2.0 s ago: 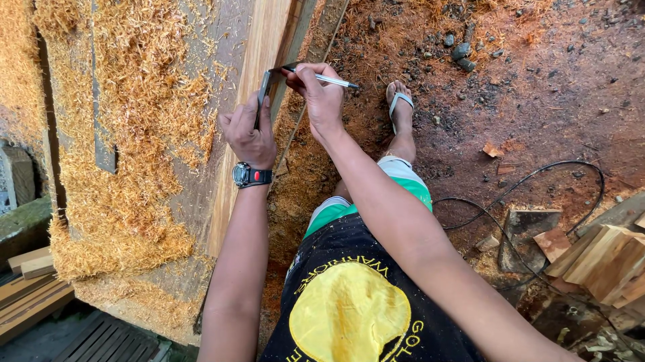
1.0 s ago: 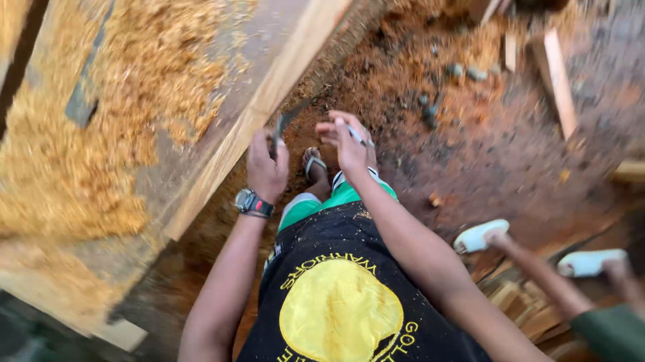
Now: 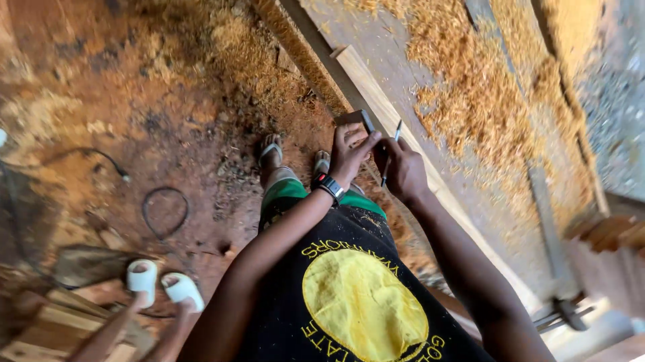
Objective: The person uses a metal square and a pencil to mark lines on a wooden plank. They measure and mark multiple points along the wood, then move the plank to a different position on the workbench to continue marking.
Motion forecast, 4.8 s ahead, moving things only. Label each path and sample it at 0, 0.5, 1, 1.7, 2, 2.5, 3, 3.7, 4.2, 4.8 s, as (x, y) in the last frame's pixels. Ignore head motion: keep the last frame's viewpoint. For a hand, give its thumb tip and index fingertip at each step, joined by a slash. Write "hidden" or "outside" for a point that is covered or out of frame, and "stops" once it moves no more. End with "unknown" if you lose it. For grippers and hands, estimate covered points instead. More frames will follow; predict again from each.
metal try square: (361, 120) (376, 114) (373, 109) (370, 110) (372, 110) (377, 107) stops
white pen-like pencil with black tip: (392, 149) (410, 139) (407, 132) (408, 131) (408, 133) (416, 110) (339, 89) (345, 96) (341, 59) (405, 112)
left hand: (376, 131)/(356, 128) (390, 121)/(370, 110) (387, 115)/(369, 108) (382, 112)/(362, 109) (386, 115)/(366, 108) (389, 118)/(365, 102) (384, 119)/(365, 101) (386, 119)/(366, 104) (385, 119)/(366, 100) (394, 113)/(368, 100)
right hand: (375, 155)/(374, 146) (398, 143)/(399, 136) (395, 138)/(398, 131) (394, 134)/(398, 131) (394, 135)/(398, 132) (388, 108)/(381, 94) (342, 105)/(354, 89) (352, 106)/(348, 91) (334, 80)/(345, 81) (399, 132)/(399, 123)

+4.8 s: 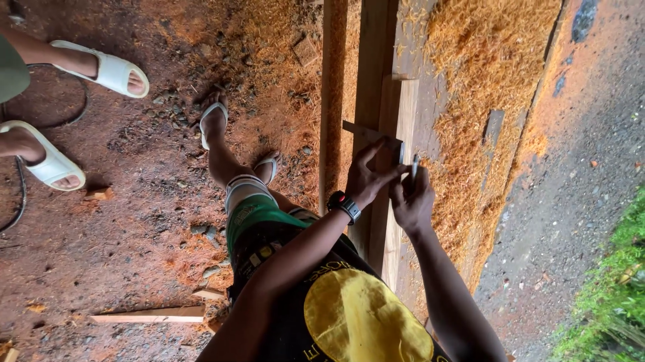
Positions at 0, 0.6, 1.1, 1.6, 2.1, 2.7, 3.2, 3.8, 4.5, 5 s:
metal try square: (396, 148) (397, 116) (398, 113) (399, 115) (398, 114) (398, 117) (400, 112) (397, 118) (399, 114) (395, 112)
white pen-like pencil with black tip: (414, 169) (394, 148) (395, 148) (395, 150) (396, 150) (396, 153) (449, 99) (373, 77) (426, 50) (391, 158)
left hand: (410, 163)/(388, 137) (414, 127)/(378, 111) (414, 124)/(381, 113) (407, 131)/(378, 117) (412, 126)/(378, 115) (413, 127)/(379, 115) (412, 127)/(390, 104) (404, 128)/(388, 102) (405, 130)/(389, 105) (413, 123)/(380, 111)
right hand: (398, 181)/(402, 174) (393, 155)/(403, 146) (392, 157)/(404, 147) (393, 160)/(401, 149) (392, 161)/(400, 149) (393, 160)/(402, 150) (431, 99)/(422, 109) (370, 92)/(380, 85) (405, 62)/(403, 75) (391, 163)/(398, 160)

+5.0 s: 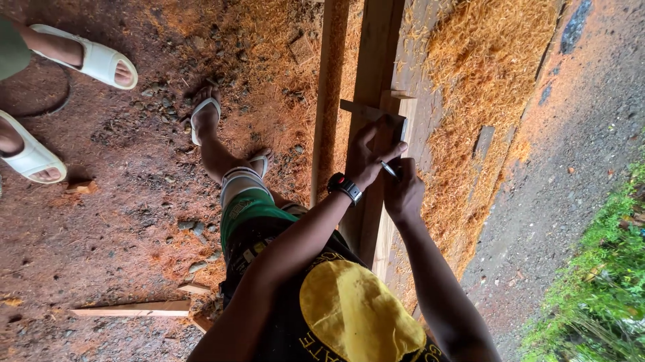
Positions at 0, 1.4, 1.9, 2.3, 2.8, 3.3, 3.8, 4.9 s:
white pen-like pencil with black tip: (389, 169) (381, 86) (374, 88) (421, 147) (397, 150) (398, 151) (397, 151) (393, 74)
left hand: (416, 141)/(382, 123) (403, 140)/(388, 112) (403, 140)/(386, 113) (410, 142)/(389, 115) (414, 135)/(390, 114) (414, 135)/(389, 117) (416, 132)/(386, 115) (405, 134)/(390, 107)
right hand: (390, 174)/(396, 172) (375, 96)/(388, 95) (373, 96)/(379, 91) (399, 154)/(404, 153) (388, 164)/(396, 159) (389, 164)/(395, 160) (390, 165)/(395, 160) (377, 74)/(382, 80)

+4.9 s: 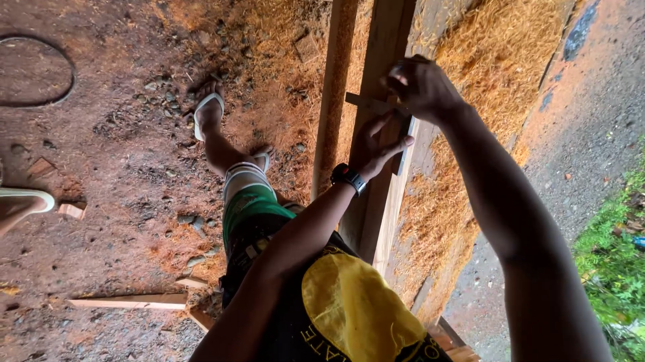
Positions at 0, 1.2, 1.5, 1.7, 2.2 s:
metal try square: (403, 124) (305, 82) (293, 103) (325, 135) (333, 211)
white pen-like pencil with black tip: (400, 78) (393, 300) (314, 325) (299, 350) outside
left hand: (410, 139)/(396, 111) (308, 94)/(295, 75) (319, 112)/(307, 111) (361, 142)/(349, 139) (353, 226)/(350, 197)
right hand: (384, 79)/(388, 83) (388, 294)/(379, 297) (319, 323)/(305, 324) (308, 342)/(297, 338) outside

